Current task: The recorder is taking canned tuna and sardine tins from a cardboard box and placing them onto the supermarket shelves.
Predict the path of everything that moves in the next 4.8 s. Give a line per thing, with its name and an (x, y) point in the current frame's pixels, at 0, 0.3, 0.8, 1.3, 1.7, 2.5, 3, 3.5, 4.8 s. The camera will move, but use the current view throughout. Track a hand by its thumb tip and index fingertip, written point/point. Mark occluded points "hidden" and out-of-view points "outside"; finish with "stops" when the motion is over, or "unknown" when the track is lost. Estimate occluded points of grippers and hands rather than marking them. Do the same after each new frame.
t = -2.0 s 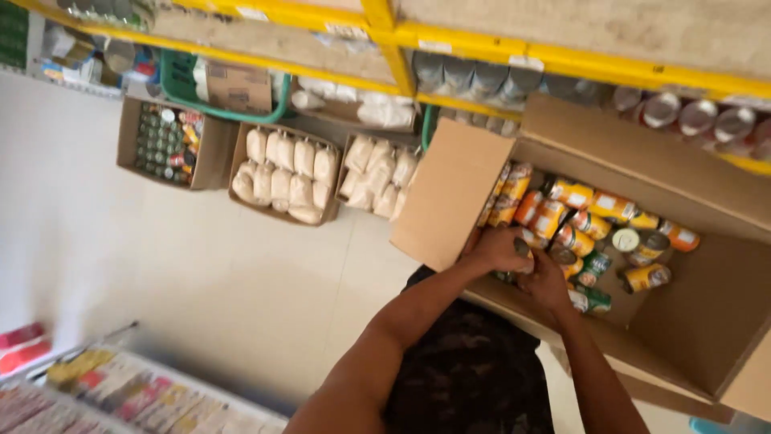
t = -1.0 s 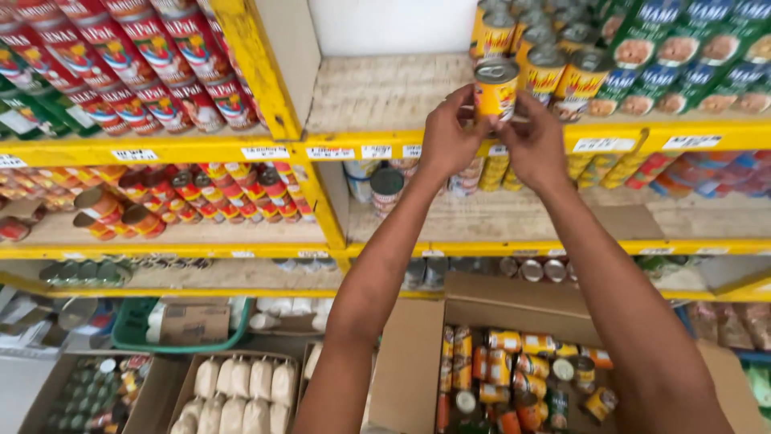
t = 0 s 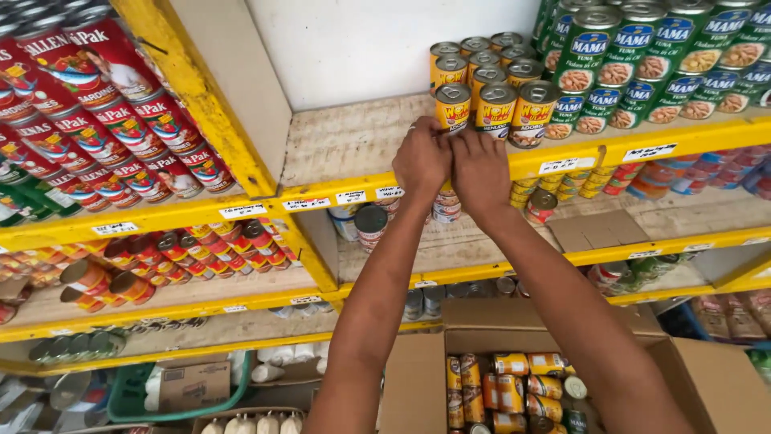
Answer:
yellow Wow Ulam can: (453, 110) (453, 105) (454, 103) (456, 99) (456, 97) (457, 94) hidden hidden hidden
left hand: (443, 136)/(436, 128) (448, 136)/(437, 124) (445, 142)/(444, 120) (447, 142)/(450, 123) (447, 141)/(449, 118) (452, 143)/(453, 117) (433, 170)/(416, 164) (496, 370)/(495, 362) (521, 410)/(508, 397)
right hand: (457, 152)/(457, 141) (457, 153)/(453, 135) (453, 150)/(452, 135) (455, 154)/(455, 133) (456, 153)/(456, 130) (459, 155)/(457, 130) (500, 212)/(500, 194) (561, 402)/(558, 393) (537, 417)/(525, 386)

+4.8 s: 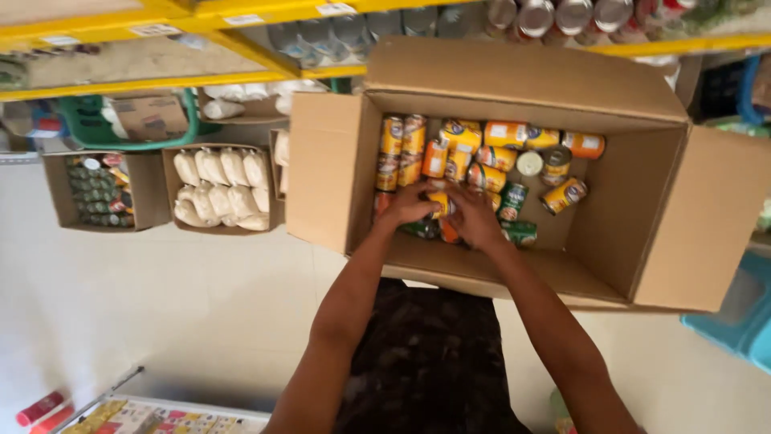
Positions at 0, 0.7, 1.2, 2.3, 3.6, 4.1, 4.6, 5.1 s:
yellow Wow Ulam can: (440, 201) (384, 145) hidden hidden hidden hidden hidden hidden
left hand: (438, 208)/(434, 191) (373, 165)/(366, 125) unknown
right hand: (449, 220)/(447, 190) (404, 155)/(410, 135) unknown

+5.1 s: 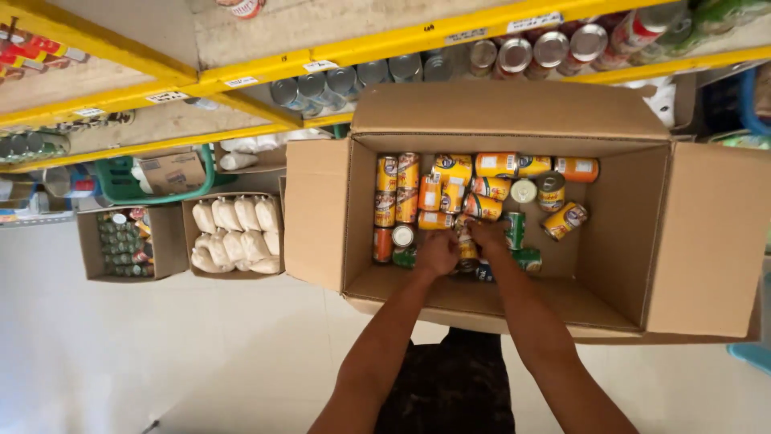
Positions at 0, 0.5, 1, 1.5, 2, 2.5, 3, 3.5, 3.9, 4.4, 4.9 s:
yellow Wow Ulam can: (465, 239) (476, 239) (461, 227) outside hidden hidden hidden hidden hidden hidden hidden
left hand: (456, 248)/(455, 242) (471, 246)/(474, 235) (442, 258)/(452, 224) (252, 88)/outside unknown
right hand: (468, 221)/(494, 223) (472, 241)/(478, 245) (457, 250)/(454, 212) (254, 38)/outside unknown

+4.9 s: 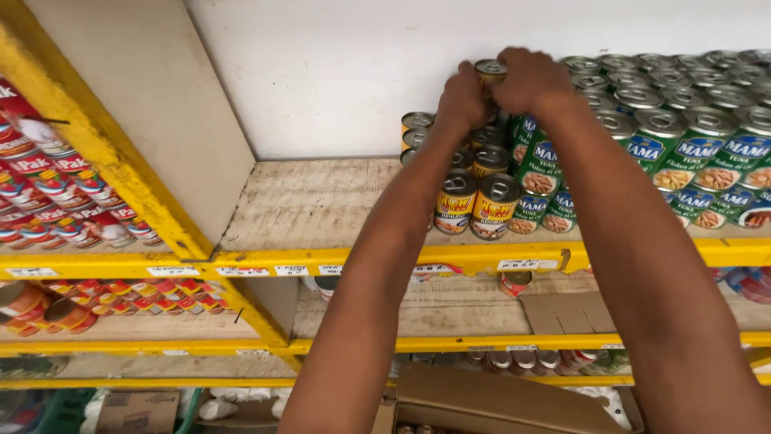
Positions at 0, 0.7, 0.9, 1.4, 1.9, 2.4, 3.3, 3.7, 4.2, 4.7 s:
yellow Wow Ulam can: (489, 78) hidden hidden hidden hidden hidden hidden (541, 81) stops
yellow Wow Ulam can: hidden hidden hidden hidden outside outside outside outside (575, 226) (550, 67)
left hand: (495, 101)/(468, 73) (493, 423)/(486, 393) outside outside outside outside outside outside/(528, 416) (557, 261)/(541, 189) (545, 97)/(528, 35)
right hand: (496, 90)/(504, 60) outside/(535, 413) outside outside outside outside outside outside/(536, 431) (588, 255)/(615, 198) (566, 69)/(584, 35)

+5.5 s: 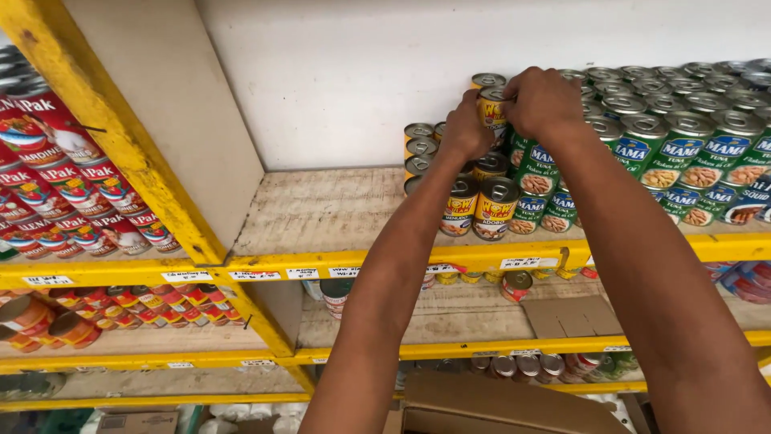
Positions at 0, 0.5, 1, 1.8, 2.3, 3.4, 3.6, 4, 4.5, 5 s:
yellow Wow Ulam can: hidden hidden hidden hidden outside outside outside (516, 428) (524, 238) (498, 110)
left hand: (489, 133)/(473, 91) (492, 137)/(480, 114) (496, 234)/(483, 207) outside outside outside outside outside/(499, 414) (508, 268)/(496, 223) (504, 135)/(482, 98)

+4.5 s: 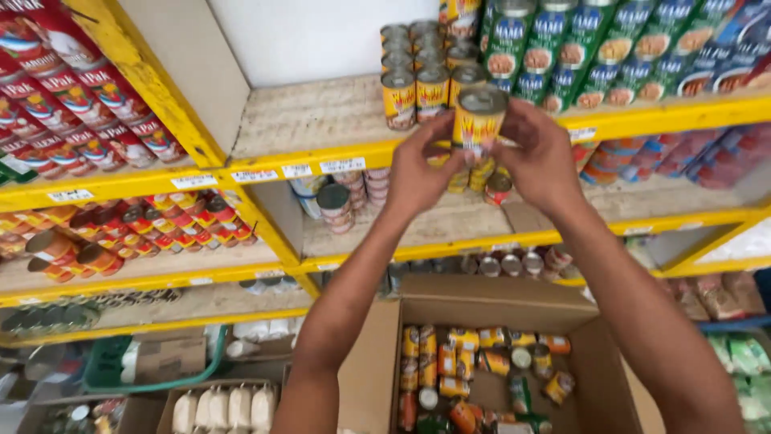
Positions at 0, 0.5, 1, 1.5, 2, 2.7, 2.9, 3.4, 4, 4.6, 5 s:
yellow Wow Ulam can: (479, 122) outside (454, 11) (455, 21) (454, 25) (457, 28) (467, 31) stops
left hand: (467, 154)/(455, 112) (461, 21)/outside (460, 36)/(439, 4) (460, 46)/(442, 19) (463, 49)/(442, 24) (456, 46)/(437, 6) (430, 10)/outside outside outside outside outside
right hand: (487, 145)/(499, 105) (459, 6)/outside (467, 19)/outside (470, 30)/(470, 4) (470, 34)/(469, 10) (489, 69)/(495, 23) (507, 107)/(508, 65) outside outside outside outside

